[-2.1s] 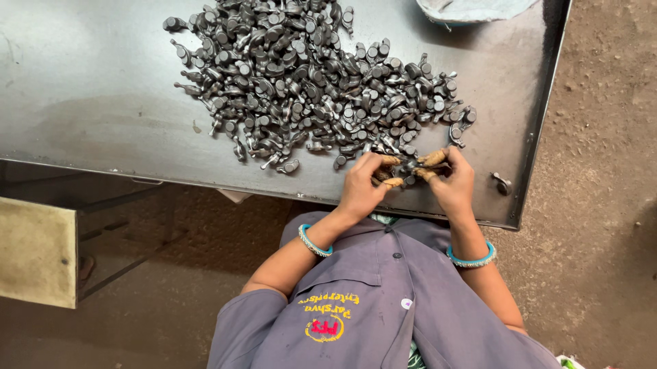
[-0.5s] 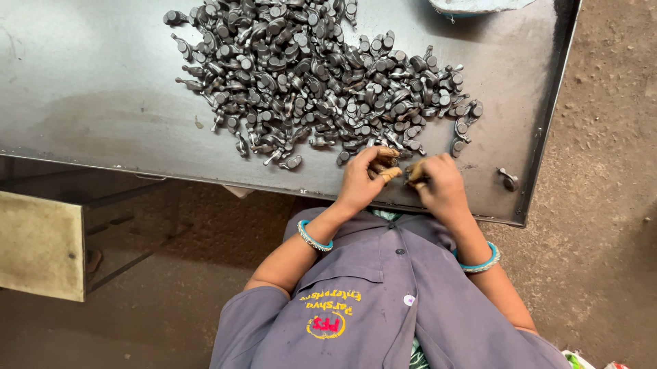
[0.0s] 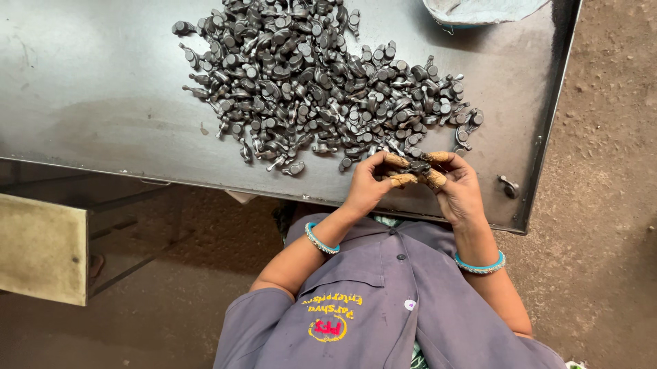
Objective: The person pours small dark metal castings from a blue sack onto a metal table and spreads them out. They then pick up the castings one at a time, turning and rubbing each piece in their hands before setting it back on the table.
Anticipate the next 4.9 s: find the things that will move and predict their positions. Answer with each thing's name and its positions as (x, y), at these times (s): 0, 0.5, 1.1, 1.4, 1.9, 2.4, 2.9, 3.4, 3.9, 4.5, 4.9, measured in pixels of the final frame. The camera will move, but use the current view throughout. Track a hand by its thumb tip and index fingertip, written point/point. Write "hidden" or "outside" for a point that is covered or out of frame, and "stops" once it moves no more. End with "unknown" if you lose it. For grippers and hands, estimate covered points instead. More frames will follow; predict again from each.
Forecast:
pale blue woven sack: (483, 10) (483, 10) (483, 10) outside (481, 2) (464, 20) stops
small dark metal casting: hidden hidden hidden (470, 93) (456, 137) (437, 168) hidden hidden hidden hidden hidden
small dark metal casting: hidden hidden hidden hidden hidden hidden hidden (422, 179) (422, 170) (414, 176) (406, 192)
left hand: (408, 176)/(406, 163) (407, 169)/(406, 163) (444, 32)/outside outside outside (410, 130)/(392, 95) (385, 184)/(379, 162) (388, 187)/(387, 167) (397, 185)/(394, 166) (403, 180)/(403, 170) (397, 182)/(395, 177)
right hand: (433, 171)/(435, 158) (425, 174)/(422, 167) (450, 94)/(470, 75) (451, 102)/(467, 84) (453, 139)/(470, 127) (448, 169)/(443, 159) (446, 151)/(459, 130) (430, 189)/(424, 174) (436, 174)/(445, 163) (431, 177)/(428, 166) (416, 193)/(421, 187)

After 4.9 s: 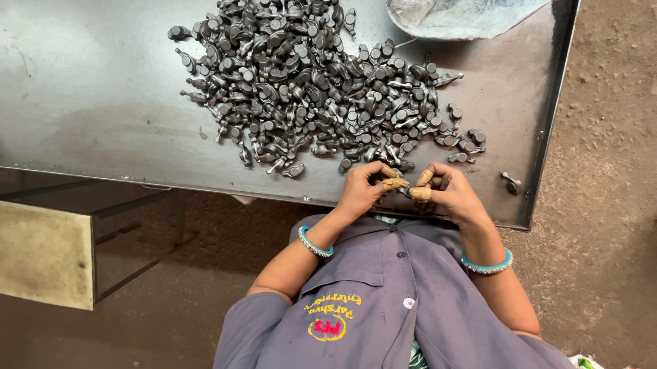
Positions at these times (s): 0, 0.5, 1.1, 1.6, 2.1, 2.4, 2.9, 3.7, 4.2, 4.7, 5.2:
small dark metal casting: hidden (408, 166) (413, 171) (428, 164) hidden hidden hidden hidden hidden hidden hidden
small dark metal casting: hidden hidden hidden hidden hidden hidden hidden (410, 157) (409, 177) hidden hidden
small dark metal casting: hidden hidden hidden hidden hidden hidden hidden hidden hidden (395, 154) (421, 161)
left hand: (399, 181)/(396, 176) (382, 166)/(382, 153) (400, 171)/(403, 156) (390, 182)/(383, 161) (383, 183)/(375, 146) (387, 184)/(378, 146) (387, 182)/(379, 145) (386, 181)/(379, 151) (394, 181)/(391, 152) (382, 182)/(374, 149) (404, 179)/(403, 149)
right hand: (418, 191)/(423, 185) (410, 173)/(412, 157) (430, 173)/(425, 162) (427, 164)/(436, 144) (415, 180)/(417, 159) (418, 173)/(428, 160) (421, 181)/(419, 169) (412, 160)/(422, 150) (427, 175)/(429, 162) (396, 154)/(409, 139) (437, 164)/(438, 147)

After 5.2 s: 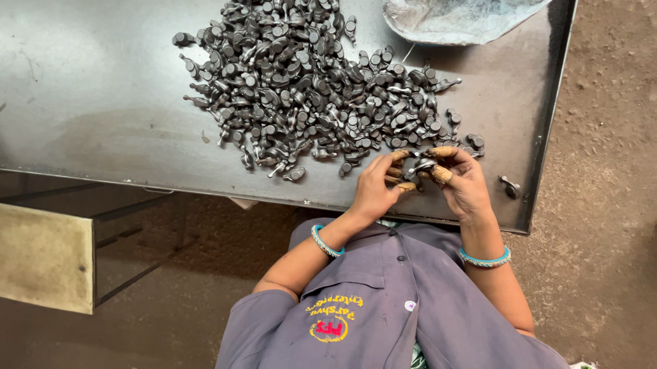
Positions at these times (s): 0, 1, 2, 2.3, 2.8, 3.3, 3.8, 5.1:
small dark metal casting: hidden hidden hidden hidden (407, 165) (423, 170) (420, 173) hidden
left hand: (404, 183)/(403, 153) (389, 168)/(395, 151) (410, 179)/(408, 166) (406, 173)/(406, 168) (383, 166)/(388, 141) (394, 175)/(400, 154) (403, 178)/(404, 171) (365, 181)/(358, 142)
right hand: (436, 168)/(438, 152) (446, 149)/(459, 135) (433, 172)/(436, 163) (429, 176)/(427, 170) (418, 161)/(432, 140) (431, 176)/(443, 158) (432, 178)/(433, 164) (442, 168)/(436, 159)

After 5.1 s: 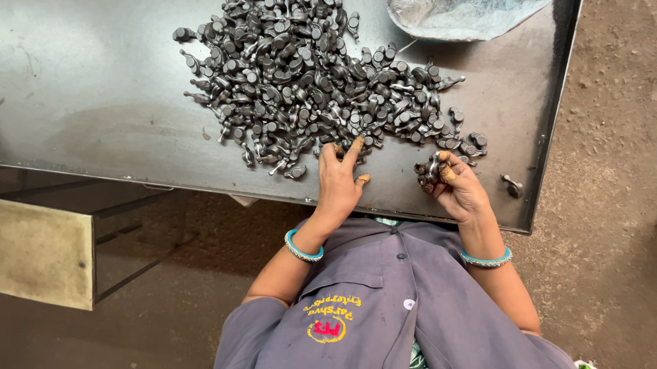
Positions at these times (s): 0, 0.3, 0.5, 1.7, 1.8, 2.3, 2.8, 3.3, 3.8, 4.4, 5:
small dark metal casting: hidden hidden hidden (475, 154) (501, 169) (502, 176) (504, 183) stops
small dark metal casting: hidden hidden hidden hidden hidden hidden hidden (395, 167) (391, 170) (410, 172) (419, 176)
left hand: (366, 179)/(360, 139) (370, 180)/(362, 140) (373, 178)/(362, 140) (400, 186)/(396, 151) (400, 185)/(395, 150) (398, 175)/(393, 142) (394, 175)/(391, 143) (385, 177)/(378, 150) (397, 184)/(392, 164) (403, 157)/(406, 154) (412, 162)/(411, 161)
right hand: (444, 166)/(438, 157) (429, 177)/(423, 167) (428, 175)/(431, 159) (462, 161)/(478, 149) (488, 175)/(507, 166) (466, 178)/(469, 163) (442, 193)/(456, 180) (432, 185)/(453, 174) (445, 193)/(450, 177) (417, 194)/(435, 169) (437, 171)/(429, 168)

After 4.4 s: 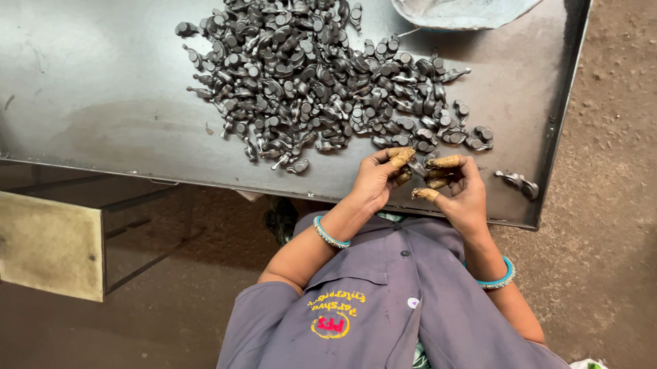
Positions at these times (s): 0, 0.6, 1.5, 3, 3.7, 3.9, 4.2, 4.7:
small dark metal casting: hidden hidden hidden (431, 163) (452, 170) (429, 187) hidden hidden
left hand: (407, 152)/(411, 148) (416, 157)/(416, 155) (413, 121)/(413, 93) (394, 183)/(395, 136) (394, 180)/(393, 138) (394, 179)/(393, 137) (393, 180)/(393, 139) (401, 180)/(399, 141)
right hand: (421, 189)/(439, 163) (442, 166)/(434, 163) (429, 182)/(426, 165) (426, 175)/(431, 160) (461, 165)/(451, 160) (439, 178)/(435, 172) (438, 136)/(451, 117) (439, 153)/(450, 141)

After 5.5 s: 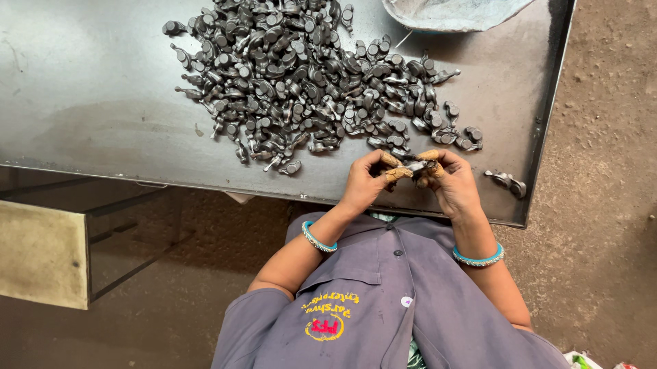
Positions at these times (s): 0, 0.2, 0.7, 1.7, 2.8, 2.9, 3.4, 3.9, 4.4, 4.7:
small dark metal casting: hidden hidden (400, 151) (432, 175) (433, 147) hidden hidden hidden hidden hidden
left hand: (402, 171)/(399, 168) (396, 169)/(390, 166) (380, 175)/(371, 137) (390, 176)/(386, 141) (385, 167)/(379, 156) (381, 164)/(375, 150) (394, 178)/(389, 155) (401, 179)/(402, 170) (384, 162)/(387, 159) (380, 161)/(379, 149)
right hand: (428, 165)/(423, 158) (413, 179)/(413, 174) (401, 159)/(406, 142) (430, 177)/(436, 168) (432, 144)/(444, 135) (430, 139)/(444, 123) (417, 164)/(423, 156) (426, 162)/(425, 154) (401, 177)/(399, 160) (399, 168)/(402, 157)

